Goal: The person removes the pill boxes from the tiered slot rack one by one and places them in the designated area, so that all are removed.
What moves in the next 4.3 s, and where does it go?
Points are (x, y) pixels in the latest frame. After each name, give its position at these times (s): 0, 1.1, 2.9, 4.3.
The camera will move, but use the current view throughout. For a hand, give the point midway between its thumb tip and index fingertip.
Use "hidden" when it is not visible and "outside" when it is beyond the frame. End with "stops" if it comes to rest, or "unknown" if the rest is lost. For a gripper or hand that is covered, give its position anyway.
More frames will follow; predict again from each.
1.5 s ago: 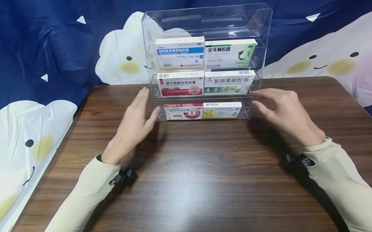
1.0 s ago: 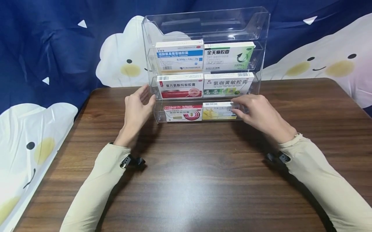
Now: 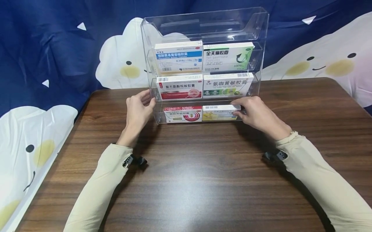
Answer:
yellow and white pill box: (221, 113) (226, 108) (221, 128) (221, 130)
right hand: (236, 109) (245, 102) (243, 121) (219, 113)

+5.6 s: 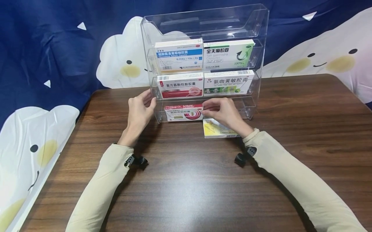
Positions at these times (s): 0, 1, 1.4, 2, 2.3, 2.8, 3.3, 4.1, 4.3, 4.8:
small white pill box with magenta rings: (184, 113) (184, 110) (184, 108) (185, 106) (185, 106) (184, 110) (182, 120) (183, 129) stops
right hand: (206, 110) (205, 106) (206, 105) (208, 102) (208, 102) (208, 105) (204, 114) (202, 117) (196, 124) (194, 137)

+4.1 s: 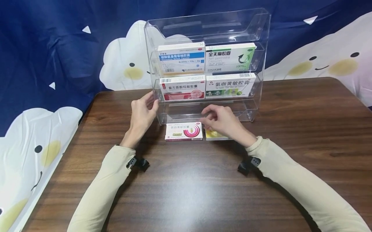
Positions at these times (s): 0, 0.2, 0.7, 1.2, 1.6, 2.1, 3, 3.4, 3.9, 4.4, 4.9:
white pill box with green picture strip: (230, 86) (230, 86) (230, 86) (230, 86) (230, 86) (230, 86) (230, 86) (230, 86) (230, 86) (229, 85) (233, 75)
right hand: (204, 119) (198, 127) (196, 139) (197, 137) (198, 137) (200, 137) (218, 96) (243, 77) (250, 77) (249, 78) (258, 71)

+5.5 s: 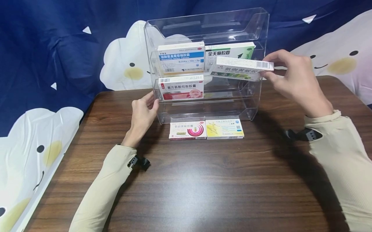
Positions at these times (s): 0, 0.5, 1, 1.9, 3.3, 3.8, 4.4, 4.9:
white pill box with green picture strip: (241, 68) (245, 74) (244, 91) (236, 128) (233, 151) stops
right hand: (269, 69) (272, 78) (270, 94) (260, 123) (252, 141) (253, 138) (256, 135) (256, 128)

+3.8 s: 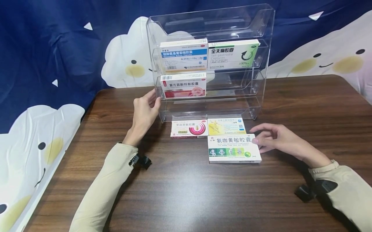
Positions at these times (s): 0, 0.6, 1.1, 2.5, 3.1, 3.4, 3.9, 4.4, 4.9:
right hand: (255, 137) (259, 135) (259, 127) (233, 102) (223, 96) (221, 94) (217, 88) (211, 84) (207, 81)

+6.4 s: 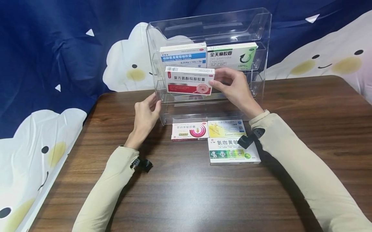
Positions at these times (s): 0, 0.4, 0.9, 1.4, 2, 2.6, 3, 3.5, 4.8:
white pill box with red band: (189, 81) (195, 82) (197, 91) (194, 104) (190, 120) (186, 134) (184, 141) (183, 148) (185, 152)
right hand: (215, 78) (221, 80) (223, 89) (220, 101) (216, 113) (211, 125) (208, 131) (206, 139) (193, 157)

